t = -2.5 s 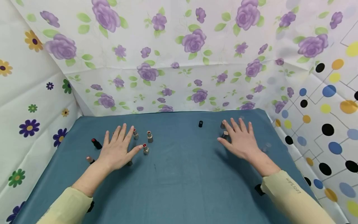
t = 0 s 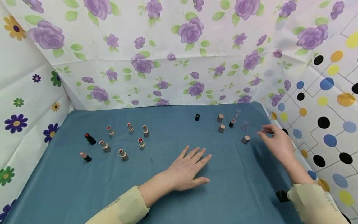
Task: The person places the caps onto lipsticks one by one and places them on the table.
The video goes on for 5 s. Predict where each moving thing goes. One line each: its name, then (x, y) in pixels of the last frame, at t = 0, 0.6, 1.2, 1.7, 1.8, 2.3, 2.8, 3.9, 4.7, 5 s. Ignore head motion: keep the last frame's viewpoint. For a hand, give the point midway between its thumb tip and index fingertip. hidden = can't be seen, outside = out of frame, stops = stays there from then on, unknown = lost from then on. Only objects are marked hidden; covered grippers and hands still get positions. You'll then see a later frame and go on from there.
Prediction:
clear lipstick cap: (261, 131) (230, 133) (211, 137) (211, 138) (211, 138) (208, 139) hidden (209, 137) stops
gold tube red lipstick: (142, 144) (142, 144) (142, 144) (142, 144) (142, 144) (142, 144) (142, 144) (154, 140) (164, 139) (167, 139)
right hand: (255, 130) (226, 130) (209, 133) (210, 134) (209, 134) (207, 135) unknown

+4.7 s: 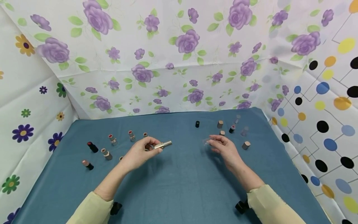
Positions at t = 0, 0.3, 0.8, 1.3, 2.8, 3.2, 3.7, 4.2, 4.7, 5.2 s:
clear lipstick cap: (208, 141) (206, 141) (200, 139) (189, 141) (184, 142) (185, 140) (203, 129) (206, 127) stops
gold tube red lipstick: (163, 145) (166, 145) (170, 143) (174, 142) (179, 144) (181, 144) (202, 132) (205, 131) stops
left hand: (160, 147) (163, 146) (166, 143) (171, 141) (176, 144) (178, 146) (182, 151) (183, 160) (185, 160) (195, 161)
right hand: (207, 137) (205, 137) (199, 136) (189, 137) (183, 138) (183, 138) (199, 129) (203, 128) (206, 125) (233, 120)

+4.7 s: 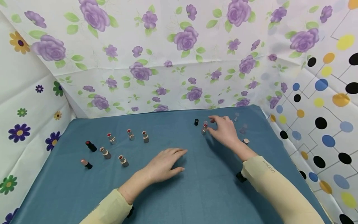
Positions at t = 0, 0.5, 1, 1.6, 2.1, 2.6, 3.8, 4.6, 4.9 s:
clear lipstick cap: (244, 128) (244, 128) (244, 128) (244, 128) (245, 128) (246, 120) (202, 143) stops
left hand: (184, 159) (194, 159) (214, 165) unknown
right hand: (205, 123) (232, 118) (240, 124) (239, 127) (241, 126) (240, 118) (201, 139) stops

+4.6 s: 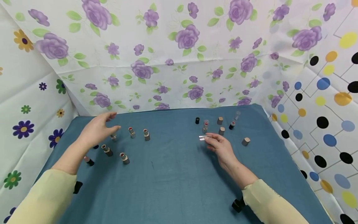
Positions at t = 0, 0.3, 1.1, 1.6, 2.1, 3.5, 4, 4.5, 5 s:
clear lipstick cap: (204, 138) (203, 138) (204, 139) (204, 139) (204, 138) (189, 141) (185, 143) stops
gold tube red lipstick: (114, 137) (114, 137) (112, 129) (113, 122) (134, 129) (172, 143) (176, 143) (177, 144) (178, 144)
left hand: (120, 120) (117, 128) (113, 135) (117, 124) (134, 130) (170, 142) (173, 141) stops
right hand: (203, 135) (203, 136) (203, 136) (202, 136) (203, 135) (188, 137) (184, 139) stops

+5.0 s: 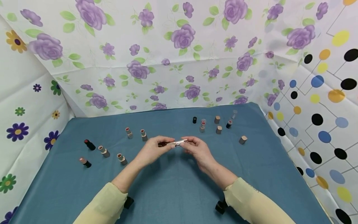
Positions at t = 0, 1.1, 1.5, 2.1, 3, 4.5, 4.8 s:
clear lipstick cap: (181, 142) (183, 140) (188, 133) (194, 124) stops
gold tube red lipstick: (176, 144) (182, 143) (187, 137) (194, 128) stops
left hand: (173, 142) (180, 144) (186, 137) (191, 129) (185, 123) (197, 168) (197, 171)
right hand: (179, 140) (193, 133) (208, 133) (210, 140) (217, 134) (235, 110) (231, 112)

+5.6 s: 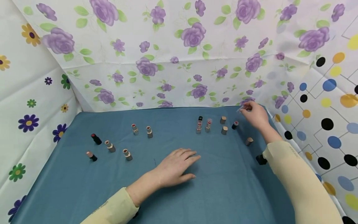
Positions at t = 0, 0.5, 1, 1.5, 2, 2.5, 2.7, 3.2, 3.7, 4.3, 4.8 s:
clear lipstick cap: (241, 109) (231, 118) (212, 138) (211, 142) (210, 143) (210, 144) (211, 145) (211, 145) (211, 144) (211, 143) (209, 142)
gold tube red lipstick: (135, 129) (135, 129) (135, 129) (135, 129) (135, 129) (136, 129) (135, 129) (134, 126) (133, 121) (154, 131) (164, 137)
left hand: (195, 165) (190, 162) (186, 159) (159, 130) (136, 120) (135, 132) (134, 132) (133, 129) (133, 124) (152, 135) (160, 141)
right hand: (238, 108) (229, 117) (212, 135) (210, 138) stops

